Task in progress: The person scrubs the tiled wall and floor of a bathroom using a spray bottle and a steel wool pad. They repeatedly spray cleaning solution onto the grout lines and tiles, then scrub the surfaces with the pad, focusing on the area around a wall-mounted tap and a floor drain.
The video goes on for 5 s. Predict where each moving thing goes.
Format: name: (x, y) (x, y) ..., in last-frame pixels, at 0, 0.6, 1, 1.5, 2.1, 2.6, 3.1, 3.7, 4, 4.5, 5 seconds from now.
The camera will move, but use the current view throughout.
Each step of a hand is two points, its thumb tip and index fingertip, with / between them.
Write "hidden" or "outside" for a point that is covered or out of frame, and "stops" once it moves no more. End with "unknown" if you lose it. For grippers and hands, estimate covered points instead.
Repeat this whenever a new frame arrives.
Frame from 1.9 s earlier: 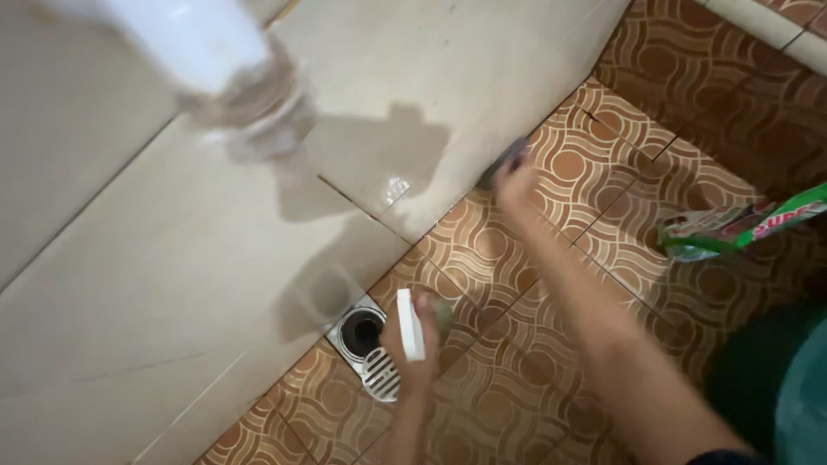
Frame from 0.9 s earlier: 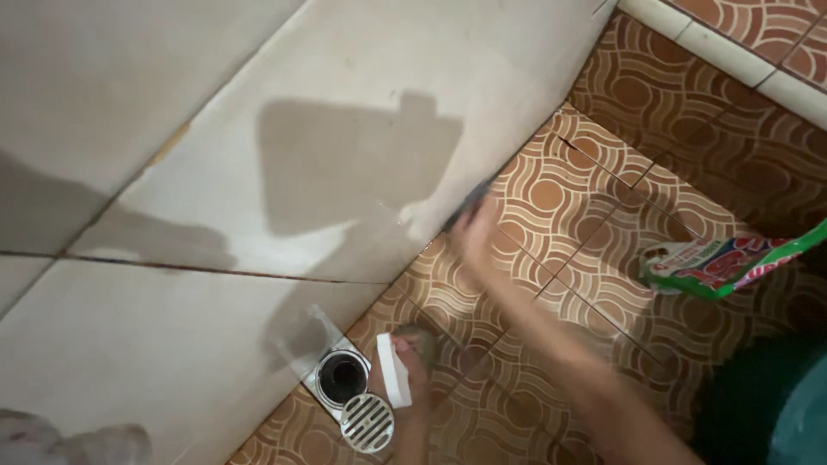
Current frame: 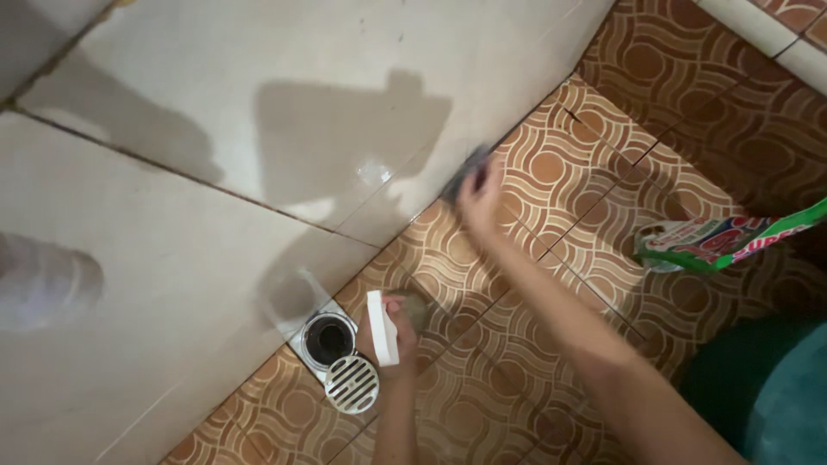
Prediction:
spray bottle with white trigger head: (389, 325) (390, 333) (391, 322) (394, 314) (388, 318) (384, 316) (381, 311) (406, 289) (402, 289) (403, 282) (557, 187)
gray steel wool pad: (468, 173) (461, 157) (393, 228) (354, 219) (442, 191) (477, 141) (547, 74) (554, 106) (567, 103) (606, 14) (597, 224)
left hand: (393, 301)/(396, 297) (392, 305)/(394, 303) (395, 295)/(394, 296) (401, 294)/(400, 292) (395, 296)/(390, 294) (393, 295)/(389, 291) (395, 285)/(389, 283) (410, 266)/(400, 256) (411, 269)/(399, 254) (420, 272)/(407, 250) (596, 173)/(565, 147)
right hand: (469, 170)/(475, 157) (465, 166)/(470, 155) (407, 219)/(401, 220) (385, 217)/(385, 206) (444, 195)/(450, 187) (485, 142)/(486, 133) (545, 95)/(556, 79) (553, 112)/(555, 104) (565, 108)/(560, 110) (597, 44)/(601, 31) (599, 226)/(602, 216)

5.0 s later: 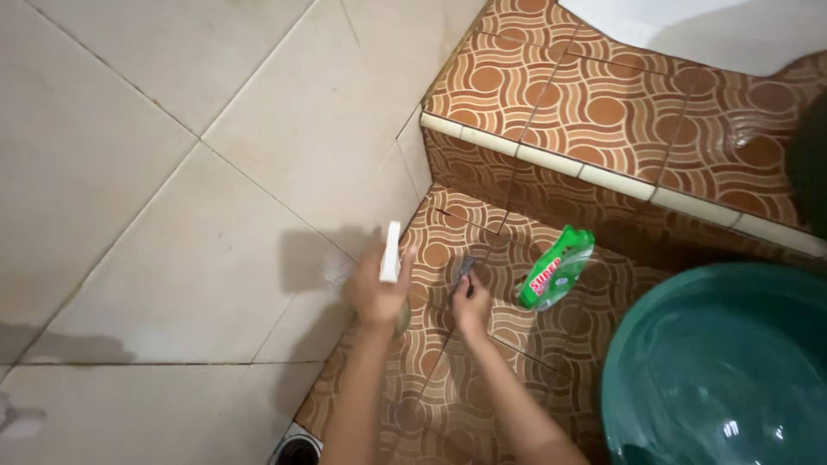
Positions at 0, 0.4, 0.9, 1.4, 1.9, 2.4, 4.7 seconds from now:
spray bottle with white trigger head: (390, 269) (386, 261) (385, 258) (387, 262) (385, 284) (373, 285) (386, 287)
gray steel wool pad: (464, 273) (464, 282) (473, 280) (471, 253) (451, 126) (439, 116) (398, 151)
left hand: (410, 253)/(388, 240) (398, 229)/(395, 248) (396, 231)/(391, 244) (397, 238)/(394, 247) (391, 260)/(384, 259) (376, 261)/(375, 264) (394, 267)/(389, 265)
right hand: (463, 274)/(467, 265) (465, 289)/(469, 277) (472, 287)/(474, 278) (474, 258)/(478, 247) (447, 143)/(456, 126) (433, 139)/(433, 113) (392, 169)/(401, 156)

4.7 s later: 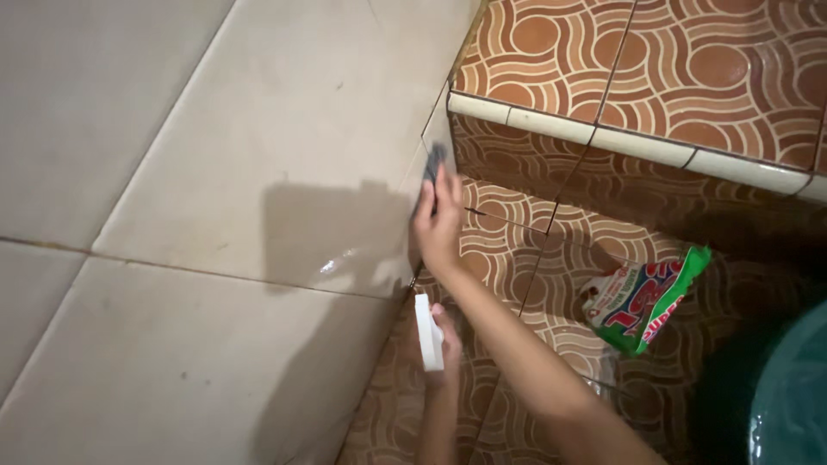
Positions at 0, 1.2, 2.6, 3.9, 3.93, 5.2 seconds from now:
spray bottle with white trigger head: (430, 336) (430, 335) (431, 343) (413, 440) (412, 442) outside
gray steel wool pad: (433, 167) (444, 133) (409, 190) (428, 242) (433, 230) (399, 251)
left hand: (438, 308)/(431, 305) (434, 308)/(432, 308) (436, 315)/(433, 314) (415, 414)/(418, 417) (415, 413)/(418, 415) (440, 460)/outside
right hand: (428, 192)/(437, 171) (444, 179)/(449, 155) (413, 211)/(417, 189) (430, 264)/(431, 238) (434, 255)/(436, 229) (400, 281)/(397, 254)

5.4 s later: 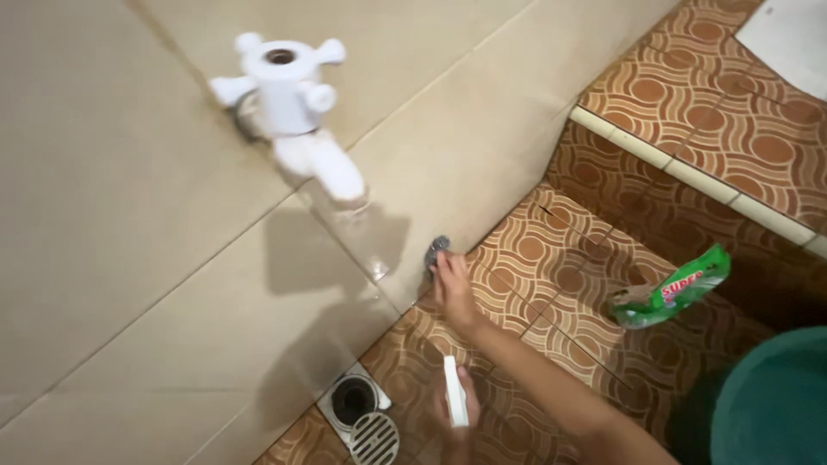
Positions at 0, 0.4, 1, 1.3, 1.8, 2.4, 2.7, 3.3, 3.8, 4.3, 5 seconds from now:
spray bottle with white trigger head: (456, 394) (411, 415) outside outside (346, 462) (368, 427) (358, 407) (310, 415) (287, 424) (270, 432) (385, 359)
gray steel wool pad: (438, 252) (413, 248) (306, 345) (373, 302) (341, 360) (417, 292) (360, 316) (356, 266) (341, 229) (298, 302) (445, 169)
left hand: (461, 371)/(460, 370) (414, 394)/(404, 386) (325, 446)/(326, 438) (314, 461)/(316, 451) (355, 427)/(349, 418) (381, 399)/(378, 396) (370, 379)/(366, 374) (321, 372)/(318, 373) (299, 384)/(289, 363) (279, 380)/(277, 378) (408, 296)/(385, 289)
right hand: (444, 257)/(441, 235) (412, 264)/(405, 253) (334, 343)/(320, 343) (369, 327)/(352, 322) (371, 367)/(358, 363) (419, 309)/(401, 296) (374, 321)/(347, 321) (374, 273)/(348, 265) (370, 247)/(356, 234) (325, 296)/(308, 293) (479, 188)/(440, 162)

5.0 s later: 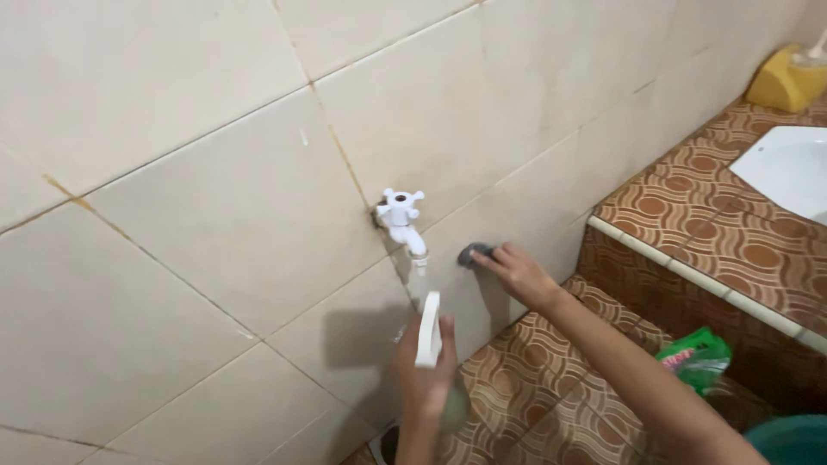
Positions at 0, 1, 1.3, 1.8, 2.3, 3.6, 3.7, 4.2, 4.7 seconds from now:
spray bottle with white trigger head: (430, 349) (449, 190) (459, 181) (500, 164) (507, 163) (491, 237) (490, 269) (446, 278) (442, 292)
gray steel wool pad: (474, 254) (590, 230) (588, 230) (599, 229) (618, 221) (595, 227) (569, 218) (493, 143) (498, 172)
left hand: (444, 315)/(433, 314) (456, 145)/(461, 167) (469, 138)/(473, 164) (523, 126)/(510, 147) (527, 129)/(515, 153) (518, 210)/(506, 234) (516, 243)/(501, 255) (468, 269)/(458, 269) (463, 283)/(451, 279)
right hand: (496, 267)/(470, 250) (599, 253)/(593, 223) (598, 255)/(593, 224) (606, 253)/(601, 223) (622, 245)/(623, 215) (592, 224)/(601, 210) (565, 213)/(574, 204) (501, 158)/(506, 135) (502, 186)/(501, 170)

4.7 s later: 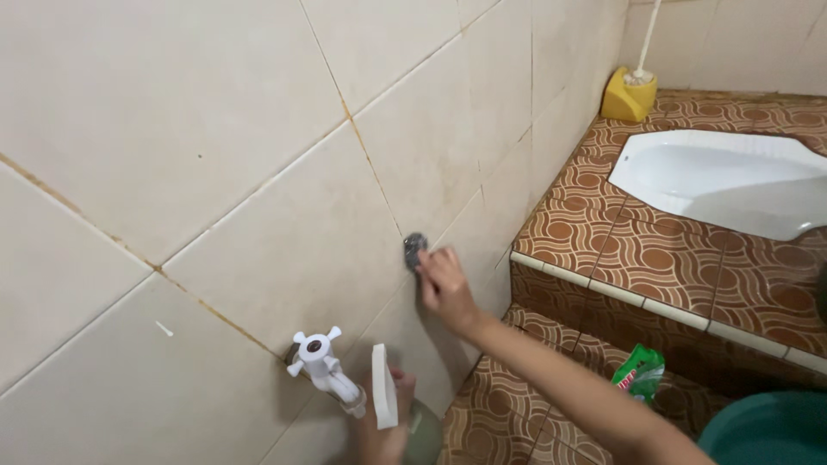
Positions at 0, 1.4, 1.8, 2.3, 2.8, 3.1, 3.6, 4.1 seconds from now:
spray bottle with white trigger head: (390, 399) (370, 450) outside outside outside outside outside outside
gray steel wool pad: (415, 251) (332, 252) (341, 150) (259, 148) (73, 249) outside outside outside
left hand: (411, 381)/(397, 378) (395, 423)/(382, 420) (375, 444)/(364, 440) (372, 464)/(358, 458) outside outside outside outside
right hand: (424, 264)/(418, 248) (372, 276)/(350, 259) (359, 204)/(334, 179) (279, 217)/(252, 183) (140, 329)/(50, 290) (70, 459)/outside outside outside

